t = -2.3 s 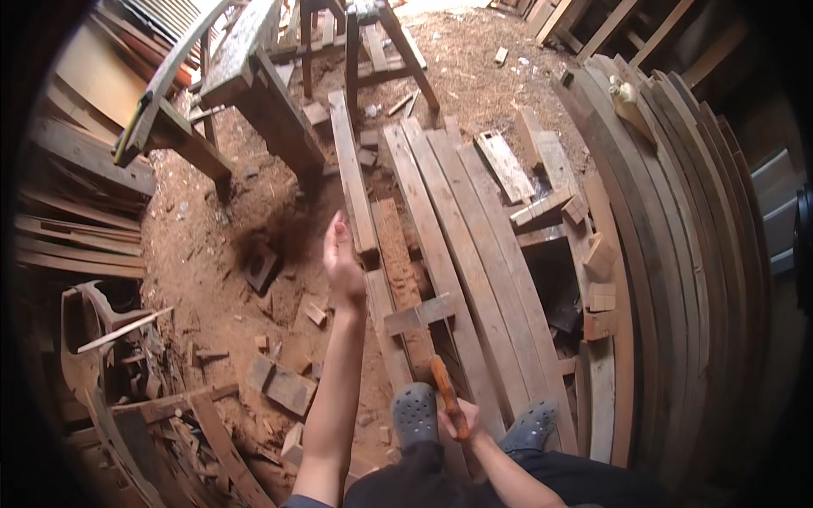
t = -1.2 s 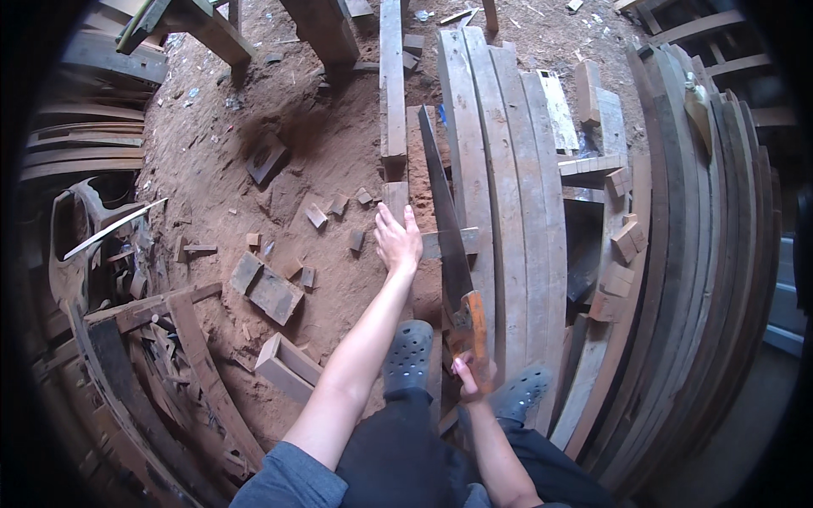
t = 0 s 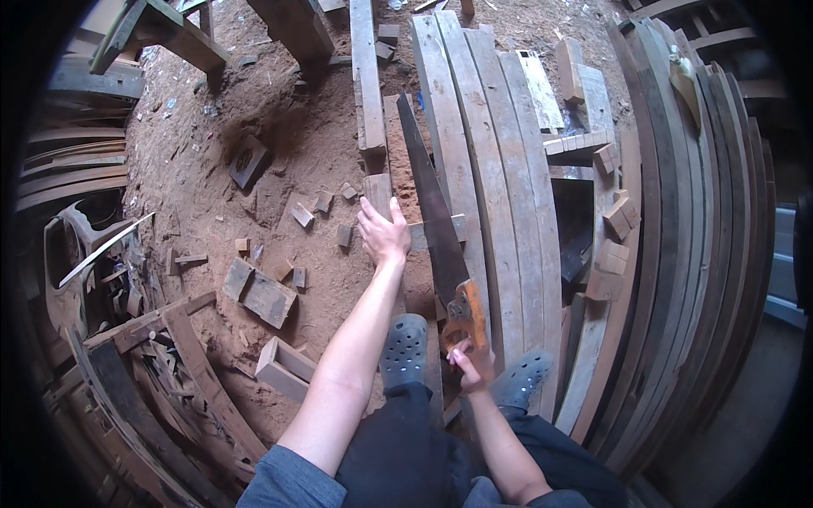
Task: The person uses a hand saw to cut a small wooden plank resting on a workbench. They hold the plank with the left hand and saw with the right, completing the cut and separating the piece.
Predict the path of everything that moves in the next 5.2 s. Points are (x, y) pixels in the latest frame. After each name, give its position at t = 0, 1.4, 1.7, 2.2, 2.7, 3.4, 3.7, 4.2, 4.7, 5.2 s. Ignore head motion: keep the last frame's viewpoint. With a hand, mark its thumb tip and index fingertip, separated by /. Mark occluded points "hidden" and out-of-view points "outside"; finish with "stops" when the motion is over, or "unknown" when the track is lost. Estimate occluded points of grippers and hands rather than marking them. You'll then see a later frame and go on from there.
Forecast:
hand saw with orange wooden handle: (443, 248) (452, 265) (491, 257) (491, 280) (496, 286) (500, 269) (525, 256) (523, 255) (514, 253) (523, 246)
small weathered grey wooden plank: (423, 234) (425, 253) (429, 251) (428, 253) (427, 253) (429, 253) (429, 253) (428, 222) stops
left hand: (394, 200)/(359, 200) (397, 224)/(362, 211) (399, 223)/(362, 211) (398, 223)/(362, 211) (398, 224)/(363, 211) (410, 227)/(378, 209) (417, 276)/(403, 242) (405, 246)/(402, 212) (422, 252)/(388, 200) (426, 257)/(407, 201)
right hand: (459, 352)/(457, 353) (466, 376)/(468, 379) (524, 380)/(527, 384) (556, 381)/(557, 382) (569, 363)/(565, 368) (535, 409)/(541, 407) (551, 400)/(558, 396) (547, 400)/(554, 395) (531, 390)/(540, 385) (540, 380)/(548, 382)

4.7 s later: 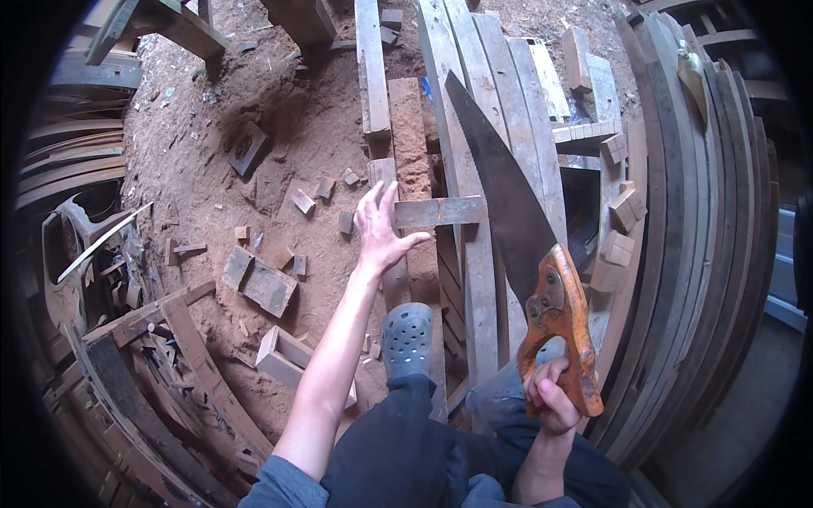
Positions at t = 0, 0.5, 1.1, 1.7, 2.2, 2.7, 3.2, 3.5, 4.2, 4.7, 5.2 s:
small weathered grey wooden plank: (436, 212) (437, 212) (433, 219) (432, 219) (439, 236) stops
left hand: (427, 239)/(393, 186) (432, 245)/(413, 186) (409, 236)/(416, 190) (419, 243)/(407, 205) (412, 252)/(417, 224) (439, 254)/(430, 226) (434, 235)/(396, 190) (358, 204)/(346, 203) (358, 253)/(340, 240) (355, 239)/(346, 234) (410, 248)/(407, 229)

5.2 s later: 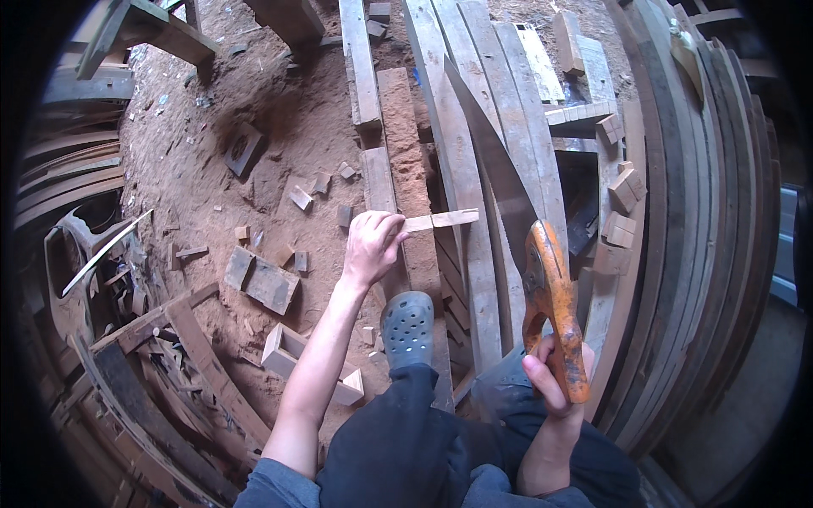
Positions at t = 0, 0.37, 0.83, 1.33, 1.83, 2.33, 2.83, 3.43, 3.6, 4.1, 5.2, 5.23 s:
hand saw with orange wooden handle: (521, 220) (519, 219) (521, 219) (523, 219) (516, 222) (514, 220) (501, 232) (454, 234) (454, 236) (447, 241) (443, 253) (443, 254)
small weathered grey wooden plank: (433, 221) (428, 207) (427, 205) (428, 204) (428, 204) (428, 204) (430, 205) (427, 209) stops
left hand: (405, 237)/(402, 217) (399, 210)/(397, 200) (410, 218)/(396, 195) (411, 184)/(380, 162) (389, 200)/(352, 187) (378, 177)/(341, 176) (395, 165)/(353, 167) (390, 172)/(357, 171) (390, 173)/(356, 172) (390, 174)/(357, 171) (383, 178)/(363, 200) (383, 178)/(363, 200)
right hand: (528, 360)/(540, 366) (527, 361)/(539, 365) (531, 360)/(541, 365) (533, 360)/(541, 364) (524, 348)/(530, 352) (527, 345)/(532, 353) (499, 358)/(505, 360) (467, 358)/(477, 363) (466, 357)/(475, 362) (457, 360)/(471, 365) (450, 362)/(458, 366) (449, 361)/(458, 366)

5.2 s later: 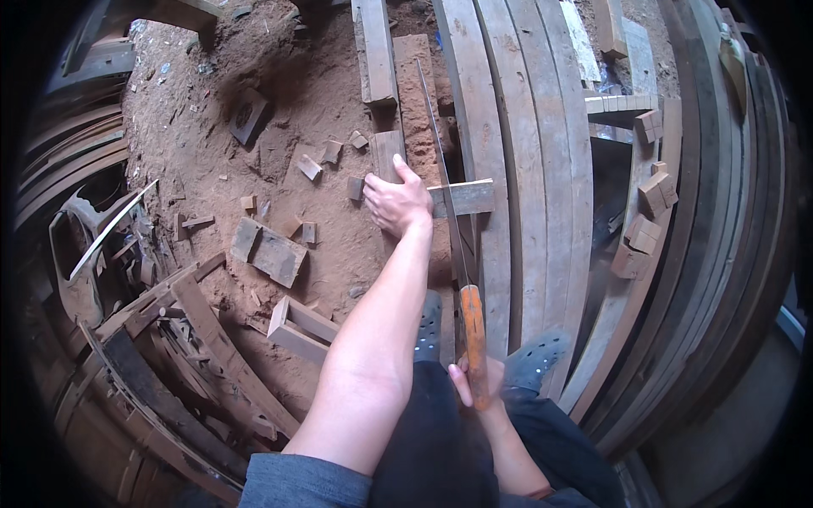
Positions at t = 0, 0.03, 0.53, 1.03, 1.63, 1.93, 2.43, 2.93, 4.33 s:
hand saw with orange wooden handle: (457, 248) (457, 248) (459, 242) (462, 239) (466, 262) (475, 299) (478, 305) (476, 298) (477, 291)
right hand: (454, 364)/(462, 369) (453, 364)/(462, 369) (458, 360)/(467, 367) (456, 360)/(467, 366) (457, 406)/(472, 410) (474, 428)/(489, 433) (478, 435)/(492, 439) (481, 440)/(492, 437) (486, 430)/(496, 431)

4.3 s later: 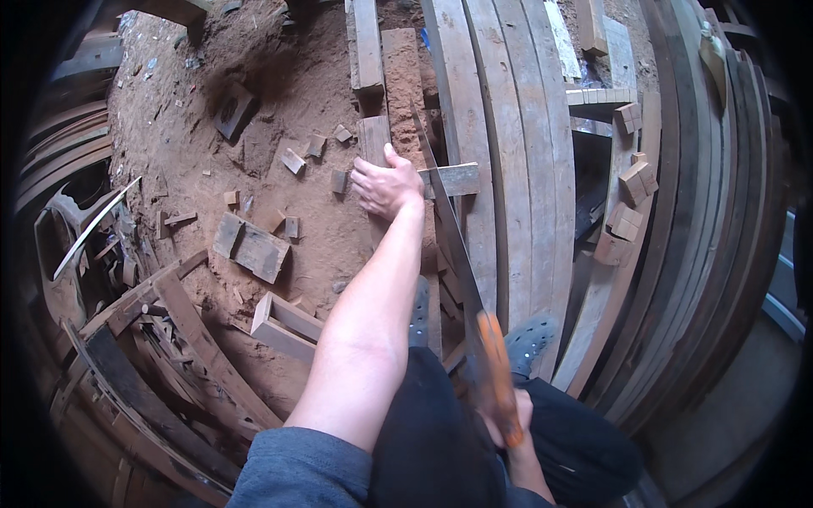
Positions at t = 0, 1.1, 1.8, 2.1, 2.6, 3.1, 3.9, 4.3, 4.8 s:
hand saw with orange wooden handle: (465, 277) (472, 266) (465, 276) (458, 271) (453, 258) (451, 255) (503, 270) (494, 258) (525, 251)
right hand: (482, 418)/(492, 418) (488, 411)/(503, 407) (477, 416)/(491, 415) (463, 412)/(476, 411) (447, 412)/(468, 375) (450, 423)/(468, 359) (558, 451)/(548, 409) (598, 407)/(564, 379) (630, 380)/(595, 369)

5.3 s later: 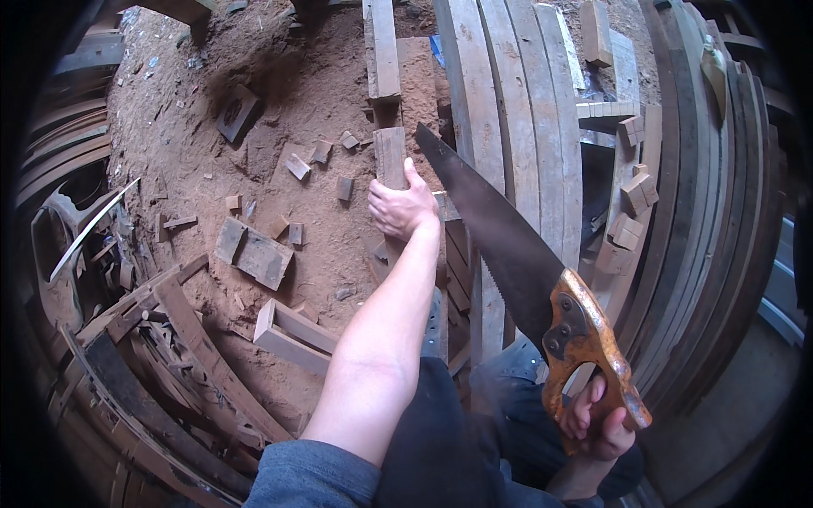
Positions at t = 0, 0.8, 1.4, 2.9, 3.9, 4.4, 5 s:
hand saw with orange wooden handle: (527, 273) (520, 249) (468, 239) (484, 241) (462, 236) (462, 254) (475, 294)
right hand: (623, 413)/(596, 392) (576, 424)/(565, 388) (474, 370)/(491, 370) (482, 372)/(500, 371) (462, 356)/(476, 355) (463, 380)/(475, 377) (485, 417)/(494, 421)

